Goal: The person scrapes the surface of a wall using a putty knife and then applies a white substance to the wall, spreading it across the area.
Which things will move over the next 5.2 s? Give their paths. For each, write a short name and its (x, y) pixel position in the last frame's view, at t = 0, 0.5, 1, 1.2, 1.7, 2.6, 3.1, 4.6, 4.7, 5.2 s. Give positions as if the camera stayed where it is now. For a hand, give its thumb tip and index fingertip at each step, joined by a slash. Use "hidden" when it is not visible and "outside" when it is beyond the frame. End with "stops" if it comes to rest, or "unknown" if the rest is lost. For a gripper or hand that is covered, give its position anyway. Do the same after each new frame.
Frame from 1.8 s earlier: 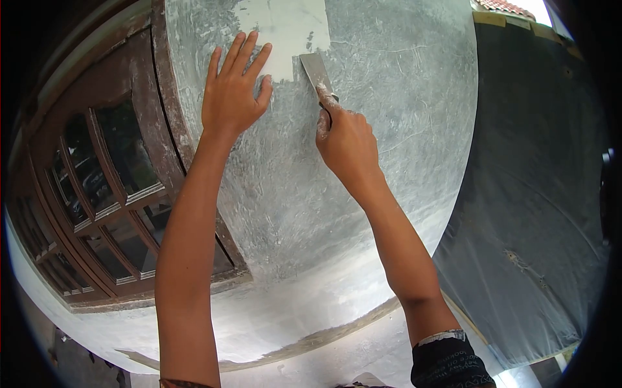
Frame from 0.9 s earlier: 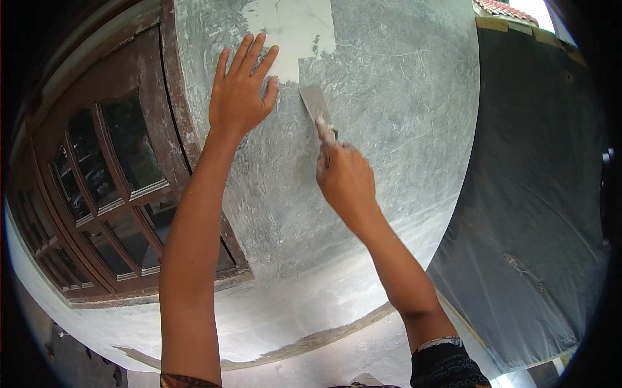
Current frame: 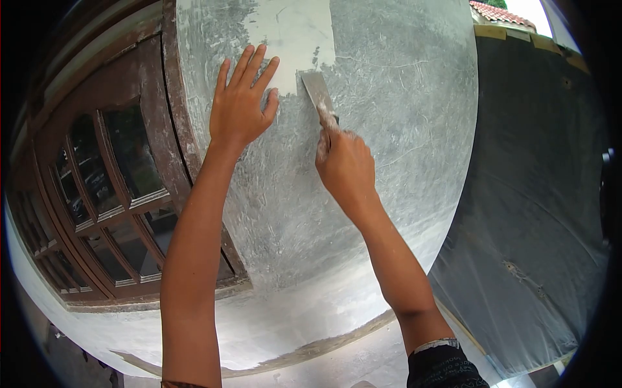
metal putty knife with dark handle: (321, 100) (322, 104) (320, 78) (318, 62) (314, 22) outside outside (349, 96) (349, 85) (347, 95)
right hand: (325, 142)/(324, 114) (327, 139)/(334, 101) (325, 119)/(330, 85) (323, 104)/(328, 72) (316, 60)/(321, 26) (306, 6)/outside outside (352, 123)/(351, 104) (351, 117)/(352, 97) (351, 123)/(350, 105)

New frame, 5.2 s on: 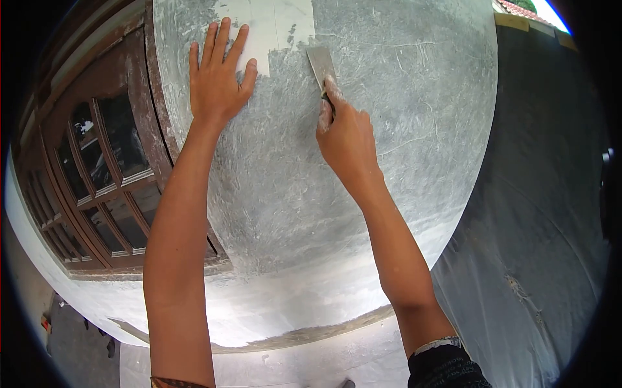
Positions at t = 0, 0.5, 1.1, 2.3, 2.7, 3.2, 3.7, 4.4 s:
metal putty knife with dark handle: (325, 75) (316, 91) (318, 70) (323, 72) (327, 76) (330, 64) (321, 65) (311, 67)
right hand: (326, 106)/(330, 85) (316, 118)/(321, 95) (316, 99)/(324, 78) (324, 98)/(328, 77) (329, 101)/(332, 80) (333, 94)/(337, 73) (325, 98)/(326, 75) (315, 97)/(320, 78)

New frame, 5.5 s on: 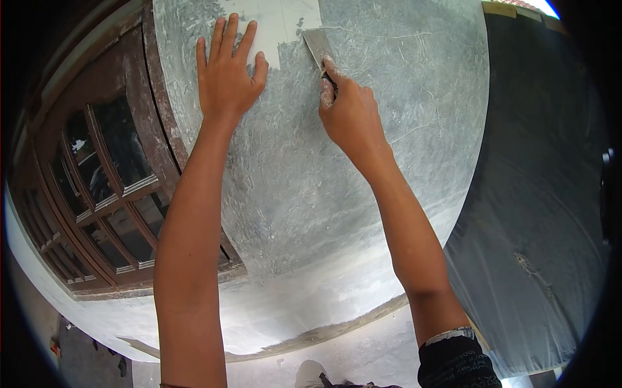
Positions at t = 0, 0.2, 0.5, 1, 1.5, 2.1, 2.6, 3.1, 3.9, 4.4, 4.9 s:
metal putty knife with dark handle: (322, 56) (323, 74) (320, 67) (316, 64) (313, 57) (309, 61) (307, 60) (308, 75) (306, 52) (307, 58) (312, 70)
right hand: (328, 90)/(328, 66) (328, 101)/(329, 81) (326, 97)/(326, 77) (321, 99)/(323, 78) (317, 92)/(319, 70) (312, 99)/(316, 74) (310, 92)/(313, 71) (312, 104)/(314, 82) (308, 88)/(312, 67) (310, 92)/(312, 72) (313, 98)/(317, 79)

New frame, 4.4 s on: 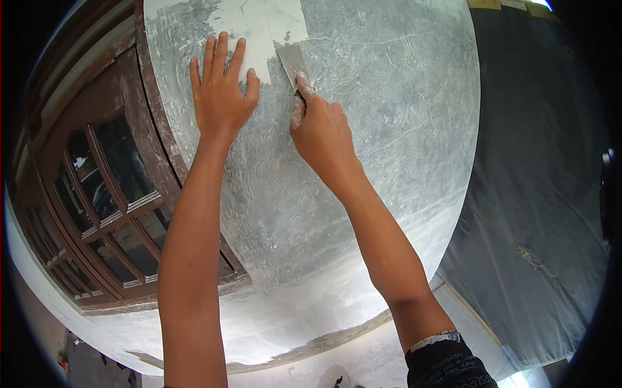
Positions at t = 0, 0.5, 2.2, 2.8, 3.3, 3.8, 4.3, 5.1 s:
metal putty knife with dark handle: (295, 71) (301, 83) (305, 65) (309, 76) (306, 61) (314, 78) (307, 61) (294, 63)
right hand: (300, 105)/(302, 85) (304, 110)/(307, 90) (308, 96)/(311, 78) (311, 102)/(314, 84) (310, 92)/(313, 69) (318, 104)/(320, 84) (313, 94)/(314, 72) (299, 95)/(303, 75)

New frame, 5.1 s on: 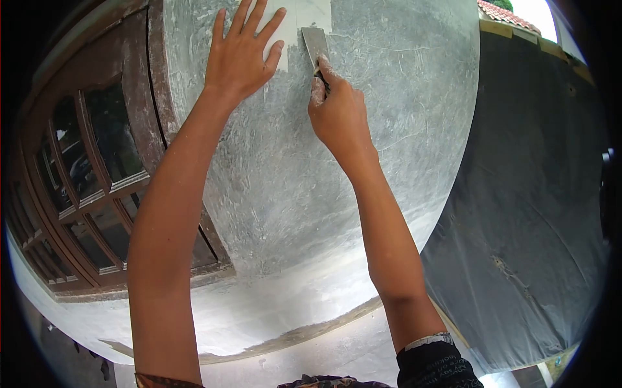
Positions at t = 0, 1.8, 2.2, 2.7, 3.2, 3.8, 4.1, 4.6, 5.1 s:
metal putty knife with dark handle: (318, 55) (315, 51) (318, 53) (320, 64) (322, 44) (324, 60) (325, 65) (330, 56) (337, 53)
right hand: (319, 88)/(323, 69) (317, 80)/(321, 62) (318, 84)/(323, 67) (319, 92)/(325, 75) (321, 69)/(328, 51) (324, 89)/(328, 71) (327, 93)/(331, 70) (332, 85)/(336, 63) (339, 83)/(341, 63)

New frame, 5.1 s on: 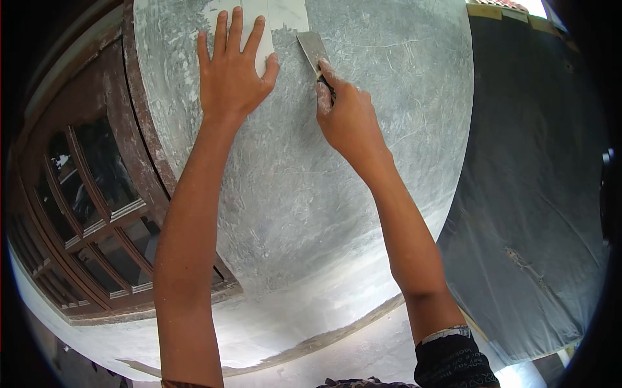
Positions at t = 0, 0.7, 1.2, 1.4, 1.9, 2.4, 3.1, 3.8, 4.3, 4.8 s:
metal putty knife with dark handle: (317, 58) (319, 58) (324, 72) (323, 59) (326, 71) (325, 52) (327, 52) (325, 49) (324, 61) (319, 64)
right hand: (322, 90)/(324, 68) (323, 92)/(326, 71) (330, 105)/(330, 82) (330, 92)/(329, 69) (332, 102)/(331, 83) (331, 84)/(332, 65) (334, 87)/(334, 68) (332, 81)/(329, 62) (330, 90)/(328, 71) (326, 94)/(325, 76)

